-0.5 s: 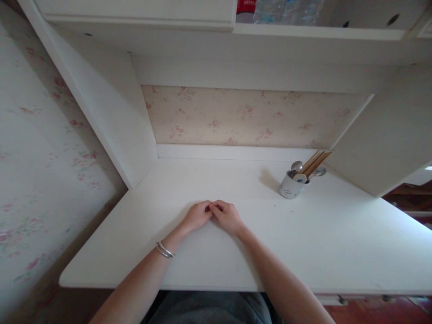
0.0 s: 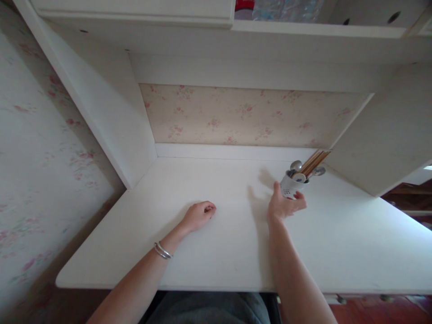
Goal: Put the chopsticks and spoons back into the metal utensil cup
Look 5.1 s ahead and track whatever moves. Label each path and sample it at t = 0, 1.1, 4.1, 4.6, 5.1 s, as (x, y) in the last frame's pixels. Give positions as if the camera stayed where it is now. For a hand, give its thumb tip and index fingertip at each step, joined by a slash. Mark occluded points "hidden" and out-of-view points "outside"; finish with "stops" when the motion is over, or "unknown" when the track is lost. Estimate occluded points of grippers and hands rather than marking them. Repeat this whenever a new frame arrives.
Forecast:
perforated metal utensil cup: (291, 184) (225, 202) (211, 171) (199, 158) (199, 160)
left hand: (214, 210)/(216, 210) (207, 176)/(221, 181) (165, 173)/(166, 171) (181, 187)/(182, 184) (191, 190)/(192, 191)
right hand: (276, 183)/(296, 190) (221, 198)/(224, 192) (206, 171)/(213, 165) (193, 162)/(204, 155) (202, 182)/(206, 178)

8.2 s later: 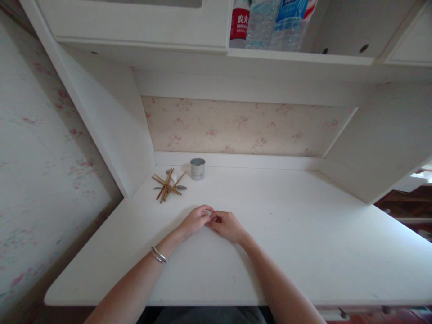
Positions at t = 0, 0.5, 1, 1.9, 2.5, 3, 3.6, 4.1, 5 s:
perforated metal utensil cup: (198, 169) (198, 169) (198, 169) (198, 168) (224, 199) (225, 202) (225, 203) (225, 203) (224, 207)
wooden chopstick: hidden hidden hidden hidden hidden (159, 226) (159, 224) (178, 201) (223, 177)
wooden chopstick: (178, 183) (181, 177) (185, 187) (183, 214) (181, 217) (174, 224) stops
large metal spoon: (175, 188) (179, 188) (181, 198) (177, 230) (176, 231) (173, 231) stops
small long-handled metal spoon: (168, 174) (170, 177) (172, 180) (168, 198) stops
white ceramic spoon: (174, 177) (177, 180) (180, 183) (177, 207) stops
left hand: (211, 219)/(216, 214) (182, 180)/(178, 176) (182, 189)/(184, 190) (177, 212)/(178, 210) (177, 209)/(178, 210) (156, 210)/(152, 217) (161, 206)/(159, 213) (179, 191)/(179, 197) (223, 173)/(223, 177)
right hand: (209, 222)/(209, 224) (209, 220)/(208, 224) (209, 219)/(208, 224) (200, 171)/(201, 167) (229, 199)/(229, 197) (230, 208)/(227, 203) (230, 211)/(229, 202) (227, 214)/(226, 205) (228, 215)/(228, 210)

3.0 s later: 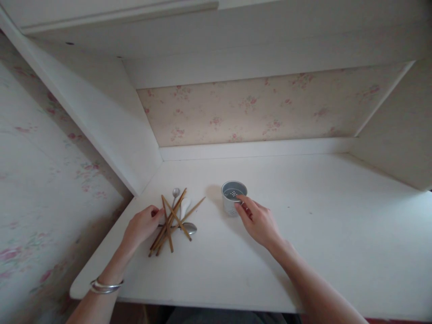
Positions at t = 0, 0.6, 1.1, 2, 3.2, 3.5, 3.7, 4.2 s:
wooden chopstick: (167, 224) (166, 223) (180, 201) (229, 171) (231, 175) (231, 175) (231, 176) hidden
wooden chopstick: (178, 219) (178, 219) (178, 219) (178, 219) (178, 219) (178, 219) (174, 217) (194, 165)
left hand: (162, 209)/(159, 215) (167, 204)/(167, 211) (180, 190)/(182, 196) (229, 166)/(229, 170) unknown
right hand: (239, 205)/(236, 199) (239, 208)/(238, 198) (236, 211)/(235, 201) (236, 213)/(237, 207) (182, 211)/(183, 211) (166, 212)/(171, 205) (170, 218)/(170, 209) (198, 172)/(200, 157)

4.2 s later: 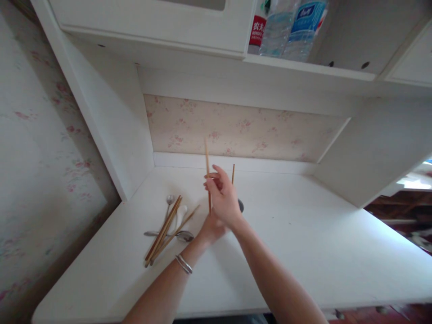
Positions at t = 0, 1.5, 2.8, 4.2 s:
wooden chopstick: (208, 174) (236, 189) hidden hidden
wooden chopstick: hidden (167, 231) (168, 227) (235, 182)
right hand: (209, 180)/(211, 167) (237, 194)/(234, 196) (229, 222)/(233, 202) (229, 223)/(233, 201)

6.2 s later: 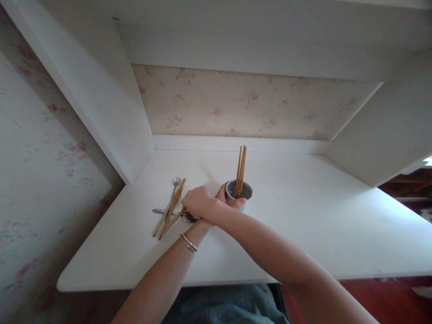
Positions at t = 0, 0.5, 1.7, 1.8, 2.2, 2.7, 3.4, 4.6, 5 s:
perforated metal utensil cup: hidden (236, 198) (239, 198) (240, 199) stops
wooden chopstick: (178, 218) (233, 148) (240, 173) (241, 174) hidden hidden hidden hidden hidden
wooden chopstick: (169, 209) (169, 209) (169, 209) (169, 209) (169, 209) (168, 215) (180, 178) (241, 173) hidden
right hand: (189, 206)/(187, 206) (239, 164)/(227, 159) (242, 169)/(239, 173) (241, 170)/(238, 175) (244, 197)/(243, 178) (240, 202)/(243, 179) (240, 202)/(243, 179) (241, 202)/(244, 179) (252, 193)/(257, 171)

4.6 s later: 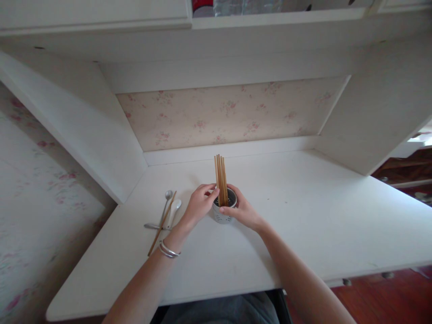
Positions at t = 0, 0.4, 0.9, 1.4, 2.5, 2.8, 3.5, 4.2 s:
wooden chopstick: (163, 223) (163, 223) (155, 231) (163, 224) (232, 178) (230, 180) stops
left hand: (219, 190)/(218, 185) (223, 201)/(221, 187) (224, 204)/(218, 190) (223, 204)/(222, 195) (223, 202)/(224, 194) stops
right hand: (220, 209)/(225, 185) (228, 199)/(234, 177) (157, 217)/(158, 209) (159, 214)/(161, 207) (231, 174)/(230, 178) (230, 178)/(228, 183) (231, 182)/(228, 187) (228, 186)/(226, 189)

